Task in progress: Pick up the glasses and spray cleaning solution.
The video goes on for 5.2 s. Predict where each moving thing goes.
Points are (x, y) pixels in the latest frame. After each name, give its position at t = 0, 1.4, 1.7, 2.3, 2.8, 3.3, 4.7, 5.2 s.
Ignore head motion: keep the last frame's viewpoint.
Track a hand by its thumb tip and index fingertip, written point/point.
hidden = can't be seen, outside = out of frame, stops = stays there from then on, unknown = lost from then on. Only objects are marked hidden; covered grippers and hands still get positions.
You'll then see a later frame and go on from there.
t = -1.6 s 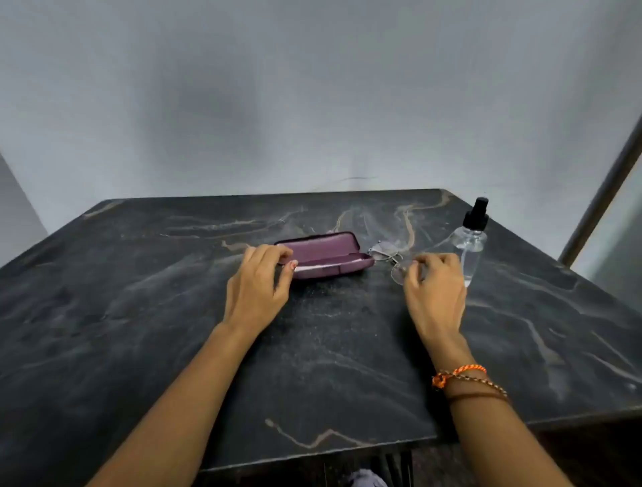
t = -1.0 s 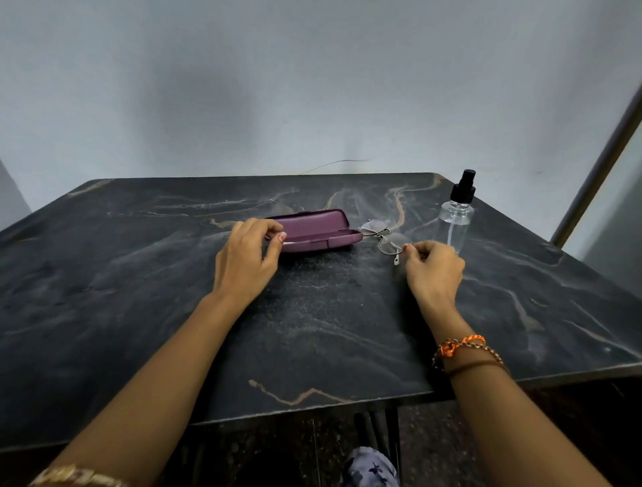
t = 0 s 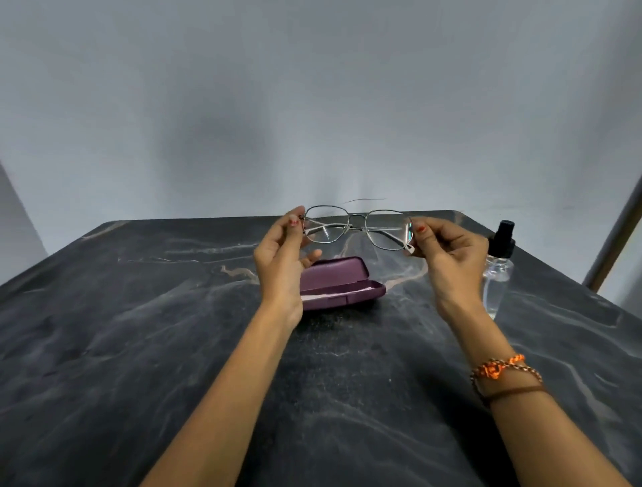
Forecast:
metal-framed glasses: (357, 224) (382, 224) (391, 227) (420, 227) (441, 181) (420, 199) (431, 215) (432, 215)
clear spray bottle with black nozzle: (496, 271) (496, 271) (496, 271) (496, 271) (496, 271) (501, 257) (473, 255) (524, 251)
left hand: (299, 219)/(305, 209) (317, 220)/(320, 216) (328, 231)/(329, 216) (354, 236)/(341, 211) (382, 190)/(374, 171) (372, 209)/(358, 192) (386, 218)/(379, 205) (386, 220)/(377, 208)
right hand: (414, 222)/(413, 207) (444, 211)/(440, 219) (457, 204)/(452, 206) (519, 204)/(515, 189) (452, 266)/(505, 209) (469, 257)/(509, 192) (439, 258)/(463, 189) (495, 250)/(533, 189)

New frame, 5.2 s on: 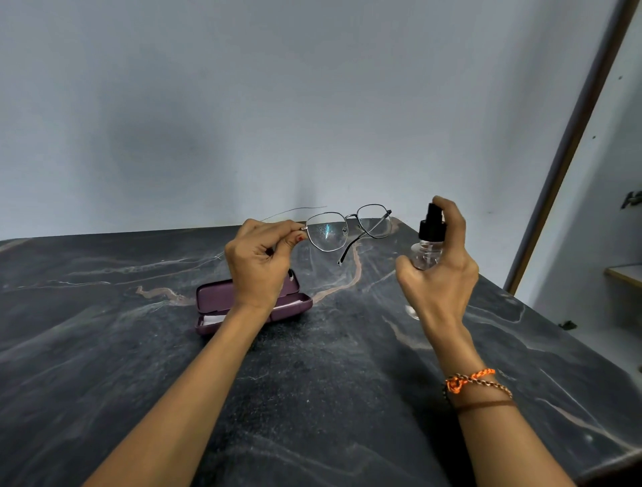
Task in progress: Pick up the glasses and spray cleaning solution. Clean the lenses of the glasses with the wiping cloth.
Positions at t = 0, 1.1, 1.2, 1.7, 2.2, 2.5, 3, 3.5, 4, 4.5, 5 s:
metal-framed glasses: (350, 225) (350, 227) (350, 227) (348, 226) (344, 220) (339, 216) (324, 211) (202, 205) (189, 236) (195, 233) (190, 228)
clear spray bottle with black nozzle: (426, 259) (420, 262) (419, 262) (423, 260) (410, 272) stops
left hand: (303, 231)/(295, 220) (303, 231)/(295, 220) (302, 231)/(294, 218) (301, 231)/(293, 219) (295, 227)/(290, 216) (291, 223)/(281, 210) (267, 213)/(263, 204) (132, 219)/(119, 204) (128, 243)/(109, 227) (129, 238)/(111, 222) (121, 236)/(107, 225)
right hand: (409, 257)/(436, 198) (401, 260)/(421, 207) (401, 261)/(421, 206) (403, 260)/(438, 199) (389, 270)/(436, 216) (380, 269)/(424, 220) (383, 268)/(442, 228) (333, 265)/(338, 250) (288, 292)/(291, 293) (280, 309)/(297, 293) (276, 270)/(280, 282)

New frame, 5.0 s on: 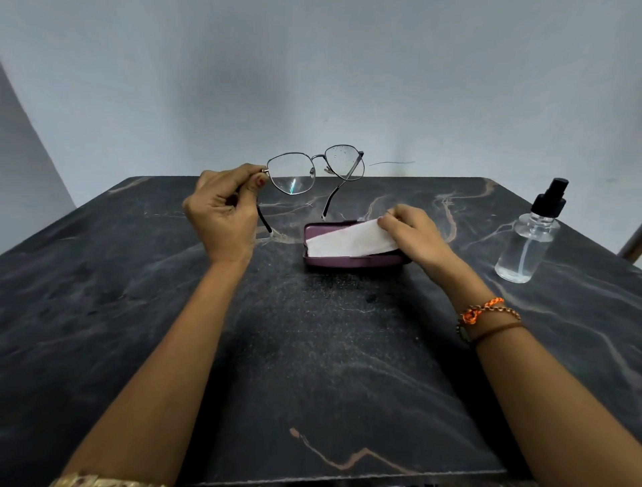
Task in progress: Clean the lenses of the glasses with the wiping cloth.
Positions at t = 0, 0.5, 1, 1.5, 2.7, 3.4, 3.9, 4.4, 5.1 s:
metal-framed glasses: (317, 166) (321, 163) (331, 169) (335, 166) (367, 197) (362, 193) (377, 194) stops
white wiping cloth: (353, 240) (395, 211) (409, 178) (432, 172) (412, 182) (415, 172) (431, 157) (429, 160) (435, 157)
left hand: (261, 168)/(248, 157) (264, 165)/(248, 153) (277, 168)/(260, 151) (280, 167)/(260, 149) (321, 190)/(317, 186) (314, 187)/(309, 182) (320, 191)/(317, 190) (321, 192)/(320, 193) (319, 195)/(318, 195)
right hand: (380, 217)/(385, 228) (410, 198)/(380, 205) (422, 184)/(389, 175) (430, 186)/(401, 169) (401, 177)/(394, 180) (405, 171)/(390, 167) (399, 180)/(409, 168) stops

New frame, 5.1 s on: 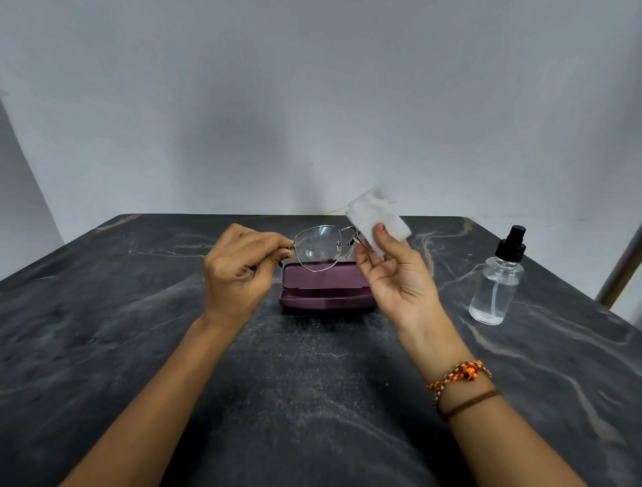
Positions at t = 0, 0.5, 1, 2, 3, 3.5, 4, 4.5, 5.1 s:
white wiping cloth: (377, 218) (379, 220) (375, 219) (371, 229) (371, 234) (369, 224) stops
right hand: (369, 227)/(377, 219) (371, 224)/(372, 220) (365, 227)/(368, 219) (361, 234)/(368, 237) (358, 233)/(367, 228) (359, 230)/(363, 227) (356, 234)/(363, 220) (362, 234)/(366, 223) (355, 236)/(363, 222)

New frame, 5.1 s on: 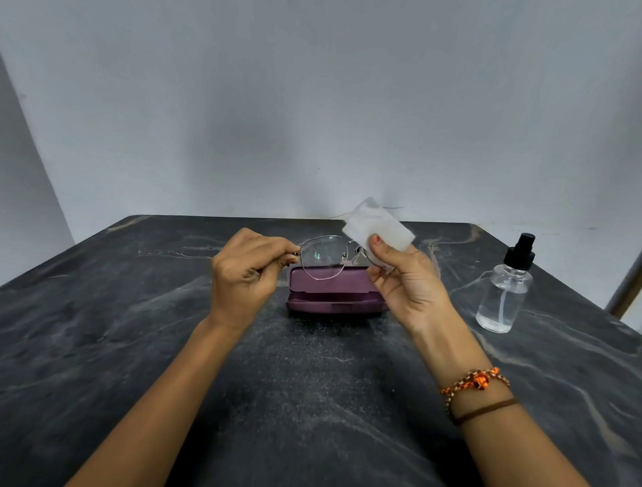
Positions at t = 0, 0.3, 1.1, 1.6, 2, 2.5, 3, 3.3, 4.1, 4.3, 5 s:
metal-framed glasses: (352, 252) (346, 249) (357, 258) (355, 252) (348, 251) (325, 234) (329, 225) (337, 229) (348, 234) (351, 243) (360, 233)
white wiping cloth: (378, 229) (380, 238) (384, 233) (391, 233) (381, 231) (367, 234) (340, 246) (327, 250) (332, 247) (318, 256) (327, 244)
left hand: (292, 250)/(294, 249) (287, 244)/(290, 241) (303, 252)/(303, 253) (299, 250)/(297, 251) (290, 243)/(290, 245) (262, 225)/(261, 220) (270, 227)/(270, 227) (277, 232)/(277, 231) (282, 236)/(280, 236) (275, 239)/(283, 241) (288, 254)/(299, 250)
right hand: (363, 241)/(372, 227) (365, 246)/(372, 234) (370, 241)/(377, 233) (376, 238)/(380, 229) (371, 238)/(370, 233) (370, 232)/(352, 230) (342, 247)/(311, 243) (330, 253)/(300, 247) (337, 242)/(308, 242) (323, 252)/(292, 259) (334, 254)/(325, 233)

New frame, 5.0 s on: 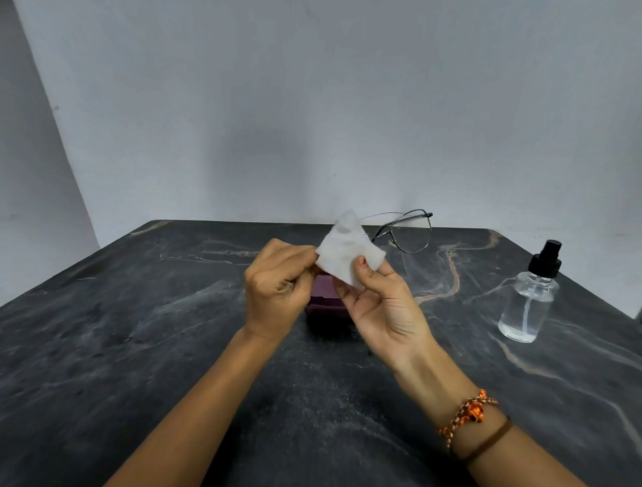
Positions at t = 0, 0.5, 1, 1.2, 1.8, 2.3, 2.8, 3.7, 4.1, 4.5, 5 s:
metal-framed glasses: (380, 239) (380, 252) (383, 258) (385, 255) (379, 259) (382, 245) (394, 255) (388, 263) (395, 256) (386, 261) (397, 268)
white wiping cloth: (348, 250) (346, 254) (343, 258) (345, 259) (337, 268) (341, 264) (358, 257) (349, 255) (356, 252) (341, 269) (353, 260)
left hand: (308, 259)/(319, 255) (312, 251)/(318, 247) (312, 253)/(320, 248) (304, 261)/(323, 253) (299, 255)/(315, 247) (308, 251)/(320, 247) (321, 254)/(324, 255) (319, 255)/(323, 253) (332, 257)/(330, 257) (303, 255)/(318, 248) (331, 262)/(335, 263)
right hand: (355, 260)/(345, 239) (341, 261)/(348, 247) (341, 262)/(345, 252) (340, 265)/(344, 246) (334, 273)/(335, 263) (341, 273)/(338, 245) (357, 262)/(356, 238) (350, 257)/(342, 250) (352, 255)/(355, 243) (336, 276)/(334, 250) (341, 266)/(344, 249)

